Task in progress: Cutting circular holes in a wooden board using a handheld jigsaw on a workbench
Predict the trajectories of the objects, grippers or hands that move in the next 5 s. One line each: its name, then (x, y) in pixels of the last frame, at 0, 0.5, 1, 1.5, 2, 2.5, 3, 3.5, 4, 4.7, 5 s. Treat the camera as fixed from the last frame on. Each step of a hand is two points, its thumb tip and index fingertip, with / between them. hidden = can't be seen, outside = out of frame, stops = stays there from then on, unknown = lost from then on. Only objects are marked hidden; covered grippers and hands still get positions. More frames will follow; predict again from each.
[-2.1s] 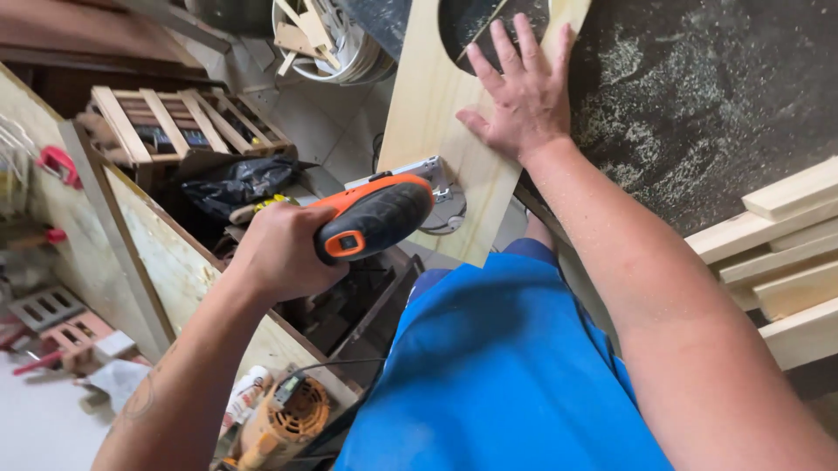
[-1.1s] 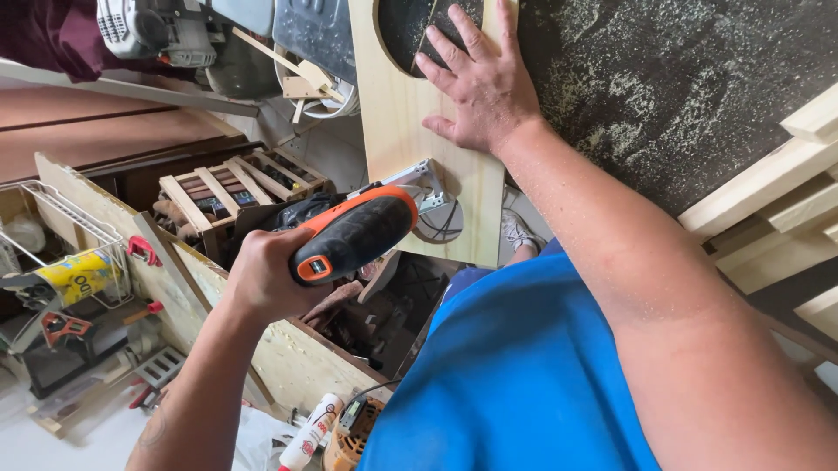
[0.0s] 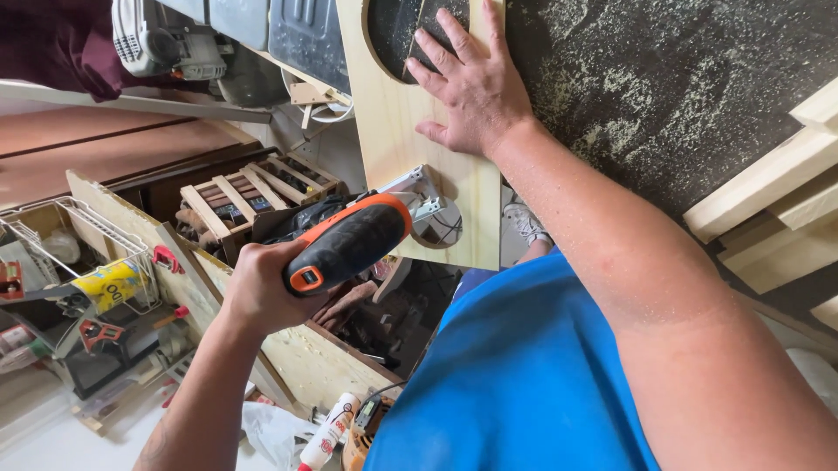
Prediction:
left hand: (327, 282)/(318, 273) (330, 281)/(327, 269) (330, 284)/(322, 276) (329, 283)/(322, 275) (320, 301)/(325, 279) (328, 292)/(330, 275) (330, 292)/(333, 277) (334, 301)/(330, 287) stops

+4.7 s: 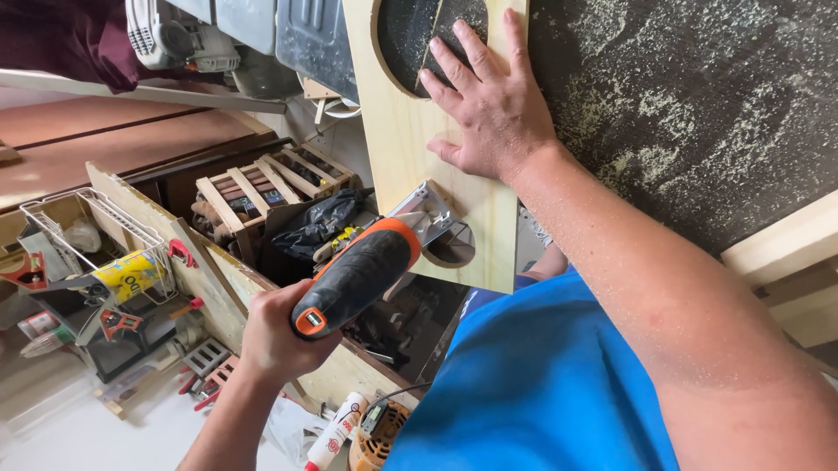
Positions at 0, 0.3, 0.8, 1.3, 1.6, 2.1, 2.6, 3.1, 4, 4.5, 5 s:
orange and black jigsaw: (360, 268) (360, 268) (361, 269) (363, 273) (338, 311) (327, 396) (341, 396) (349, 383) (352, 397) stops
wooden board with two round holes: (432, 122) (432, 122) (432, 122) (433, 121) (433, 124) (437, 134) (430, 140) (436, 122) (467, 124) (484, 107) (462, 129)
left hand: (332, 329)/(331, 315) (331, 328)/(331, 316) (332, 326)/(330, 316) (332, 328)/(331, 318) (301, 379)/(300, 369) (326, 455)/(315, 456) (352, 448)/(345, 449) (363, 432)/(360, 427) (364, 449)/(360, 445) (371, 443)/(367, 432) (372, 447)/(369, 447)
right hand: (429, 145)/(420, 74) (430, 146)/(419, 74) (430, 145)/(419, 74) (430, 146)/(419, 73) (431, 147)/(417, 79) (435, 152)/(437, 95) (447, 224)/(436, 109) (433, 203)/(436, 85) (486, 217)/(439, 187) (511, 190)/(451, 171) (485, 204)/(436, 188)

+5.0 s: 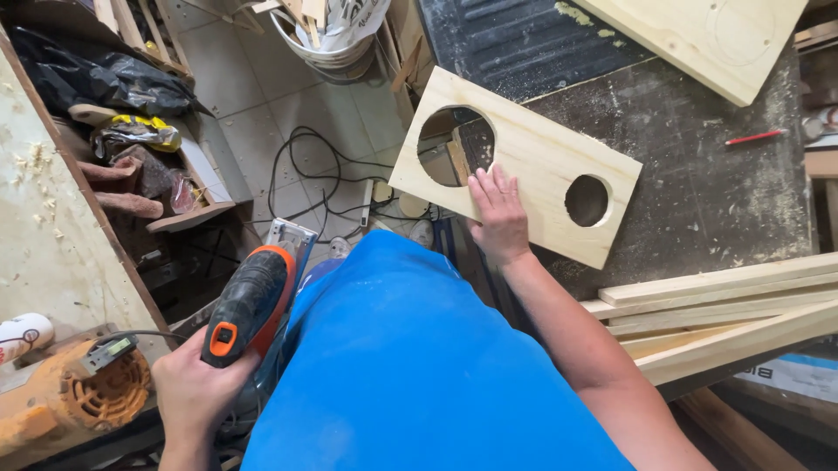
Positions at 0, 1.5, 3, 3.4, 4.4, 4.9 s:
orange and black jigsaw: (257, 294) (313, 232) (402, 154) (400, 158) (402, 164) (403, 185)
wooden board with two round holes: (517, 166) (528, 173) (526, 187) stops
left hand: (248, 354)/(235, 355) (278, 288)/(287, 265) (359, 143)/(368, 153) (354, 144)/(367, 157) (355, 155)/(368, 163) (361, 184)/(371, 187)
right hand: (471, 213)/(471, 181) (501, 145)/(528, 108) (493, 150)/(531, 112) stops

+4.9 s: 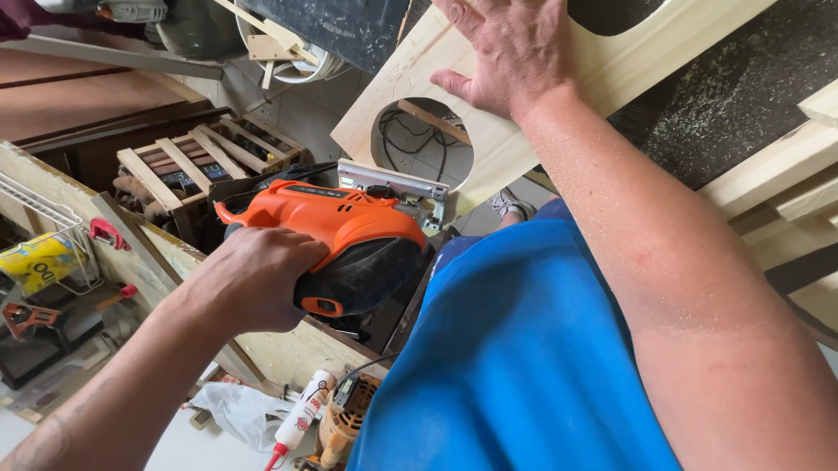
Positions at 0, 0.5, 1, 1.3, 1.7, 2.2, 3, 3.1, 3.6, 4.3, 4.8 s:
orange and black jigsaw: (343, 241) (354, 247) (365, 249) (373, 251) (374, 252) (349, 248) (381, 251) (383, 251) (385, 254) (365, 252) (390, 258)
left hand: (294, 288)/(302, 284) (305, 301)/(309, 295) (329, 302)/(337, 296) (335, 302)/(344, 297) (339, 306)/(343, 300) (307, 299)/(314, 296) (343, 310)/(351, 301) (348, 310)/(355, 301) (353, 307)/(356, 304) (325, 306)/(336, 301) (357, 308)/(358, 308)

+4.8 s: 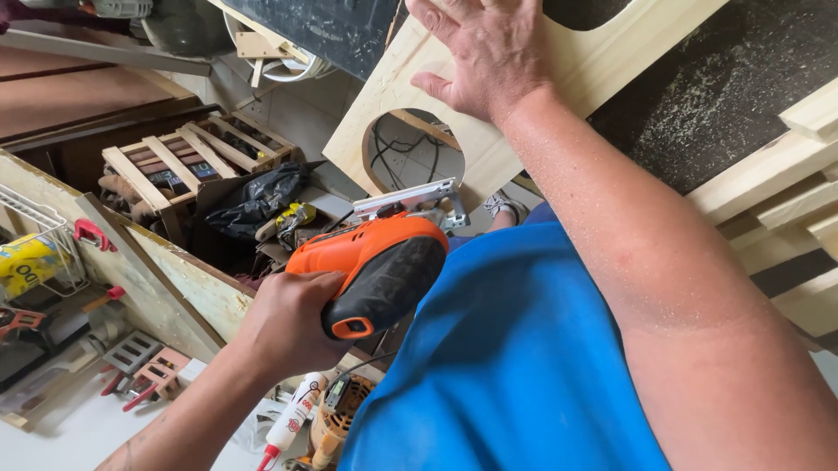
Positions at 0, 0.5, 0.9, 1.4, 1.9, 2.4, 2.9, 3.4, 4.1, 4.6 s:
orange and black jigsaw: (377, 264) (368, 270) (307, 353) (334, 388) (341, 394) (354, 403) (331, 398) (309, 393) (331, 274) (342, 251)
wooden board with two round holes: (492, 73) (496, 71) (476, 90) (446, 114) (460, 106) (430, 63) (450, 251) (480, 152) (511, 95) (526, 102)
left hand: (344, 315)/(345, 315) (348, 330)/(331, 335) (316, 414)/(299, 431) (354, 430)/(350, 438) (369, 434)/(367, 436) (383, 444)/(380, 445) (361, 442)/(356, 448) (332, 444)/(327, 450) (355, 331)/(337, 341) (358, 303)/(350, 312)
right hand: (415, 77)/outside (412, 77)/outside (396, 89)/outside (432, 182)/(431, 149) (410, 119)/(377, 68) (374, 73)/(336, 26) (419, 275)/(388, 270) (447, 259)/(423, 223) (402, 109)/(392, 77) (398, 96)/(404, 76)

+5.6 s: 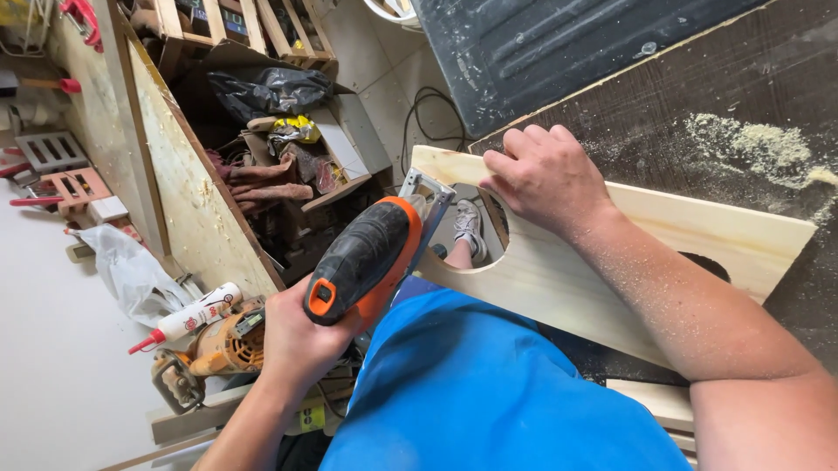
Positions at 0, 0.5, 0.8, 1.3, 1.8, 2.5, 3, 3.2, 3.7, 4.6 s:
orange and black jigsaw: (368, 255) (367, 257) (368, 252) (368, 253) (365, 256) (383, 243) (377, 239) (384, 241) (358, 265) (366, 259)
wooden board with two round holes: (580, 256) (579, 256) (579, 253) (579, 254) (578, 254) (580, 255) (579, 255) (580, 255) (563, 253) (564, 254)
left hand: (350, 313)/(347, 305) (347, 317)/(332, 321) (348, 314)/(336, 313) (349, 314)/(340, 309) (346, 318)/(338, 313) (354, 300)/(349, 288) (348, 294)/(342, 287) (351, 295)/(347, 285) (350, 314)/(336, 313) (348, 314)/(340, 308)
right hand: (484, 172)/(494, 163) (483, 179)/(507, 169) (484, 179)/(508, 169) (483, 179)/(507, 168) (483, 179)/(506, 168) (496, 157)/(499, 166) (494, 158)/(500, 167) (495, 156)/(500, 167) (476, 176)/(473, 185) (474, 175)/(475, 184)

